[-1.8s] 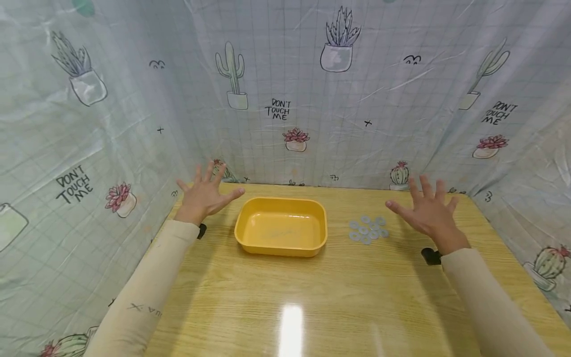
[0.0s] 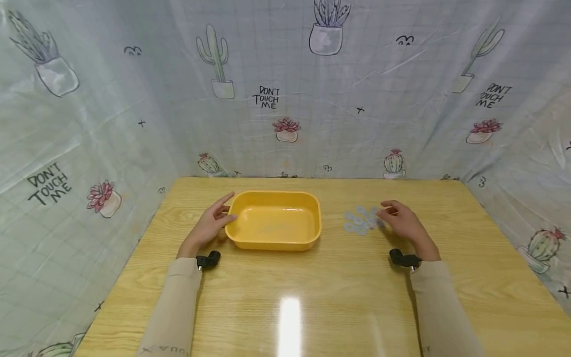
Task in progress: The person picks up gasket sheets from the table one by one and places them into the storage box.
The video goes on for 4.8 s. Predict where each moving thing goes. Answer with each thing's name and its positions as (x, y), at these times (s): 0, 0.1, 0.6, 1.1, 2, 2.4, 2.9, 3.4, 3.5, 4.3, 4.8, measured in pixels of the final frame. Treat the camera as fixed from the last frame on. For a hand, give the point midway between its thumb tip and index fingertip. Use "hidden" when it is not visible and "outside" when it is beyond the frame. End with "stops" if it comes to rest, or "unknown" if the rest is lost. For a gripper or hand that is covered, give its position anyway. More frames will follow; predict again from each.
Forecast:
round metal gasket washer: (379, 222) (379, 222) (378, 221) (378, 222) (377, 221) (377, 220) (377, 218) (372, 214) (371, 212) (348, 208) (333, 209)
right hand: (378, 209) (377, 211) (376, 221) (376, 221) (377, 222) (376, 221) (377, 218) (374, 214) (373, 213) (351, 206) (336, 206)

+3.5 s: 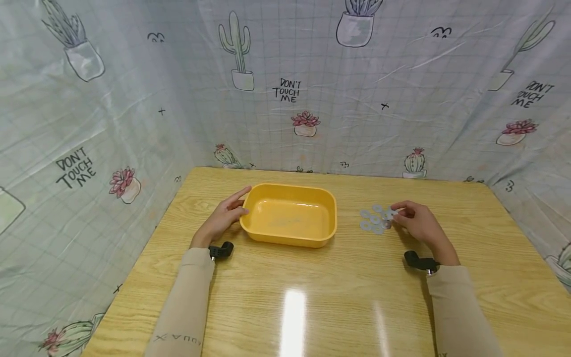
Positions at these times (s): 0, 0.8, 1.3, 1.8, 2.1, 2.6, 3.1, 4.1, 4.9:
round metal gasket washer: (392, 213) (368, 207) (353, 206) (338, 202) (324, 202) (306, 205) (296, 205) (287, 216) (289, 220)
right hand: (391, 213) (370, 205) (355, 205) (339, 201) (324, 200) (306, 203) (295, 203) (286, 214) (291, 219)

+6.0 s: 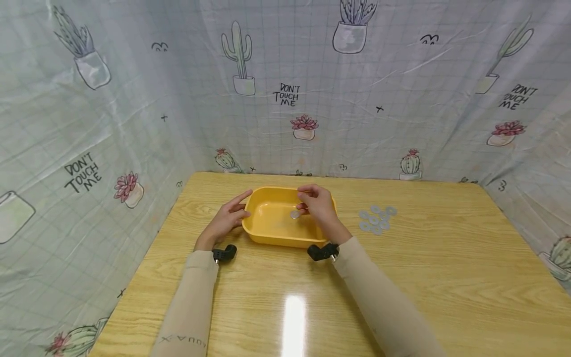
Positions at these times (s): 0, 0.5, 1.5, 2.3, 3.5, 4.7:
right hand: (298, 192) (353, 180) (397, 203) (390, 209) (391, 211) (390, 201)

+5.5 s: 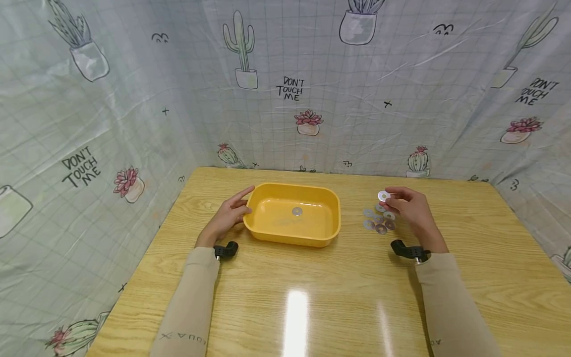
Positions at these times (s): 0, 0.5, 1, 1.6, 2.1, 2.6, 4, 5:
round metal gasket washer: (384, 196) (372, 194) (360, 194) (342, 197) (328, 201) (311, 197) (276, 197) (276, 209)
right hand: (386, 195) (374, 193) (361, 192) (343, 197) (328, 201) (312, 197) (276, 195) (275, 206)

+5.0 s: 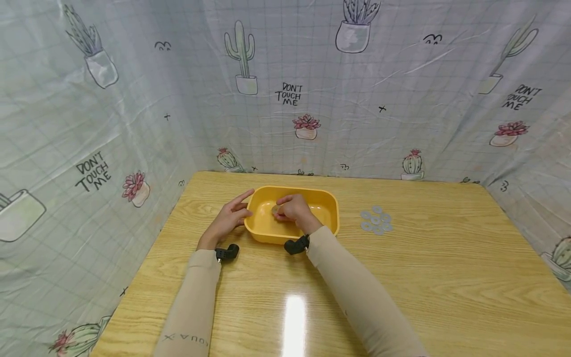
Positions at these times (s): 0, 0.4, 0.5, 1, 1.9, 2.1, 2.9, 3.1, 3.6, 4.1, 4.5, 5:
right hand: (274, 209) (276, 210) (276, 209) (277, 199) (368, 191) (382, 196) (387, 213) (386, 215) stops

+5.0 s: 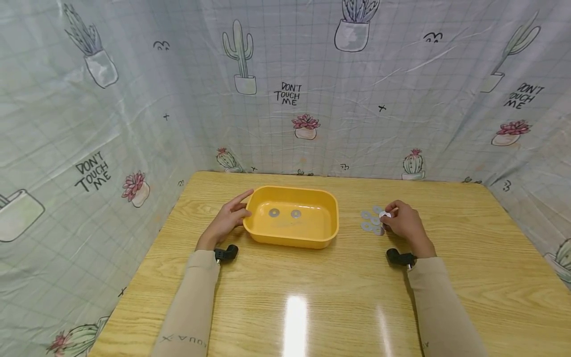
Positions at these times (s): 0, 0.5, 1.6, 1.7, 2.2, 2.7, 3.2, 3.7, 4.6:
round metal gasket washer: (385, 215) (387, 214) (388, 208) (387, 207) (378, 203) (372, 201) (361, 200) (348, 200) (326, 205)
right hand: (383, 216) (384, 214) (387, 206) (386, 205) (380, 202) (374, 200) (362, 198) (348, 199) (326, 204)

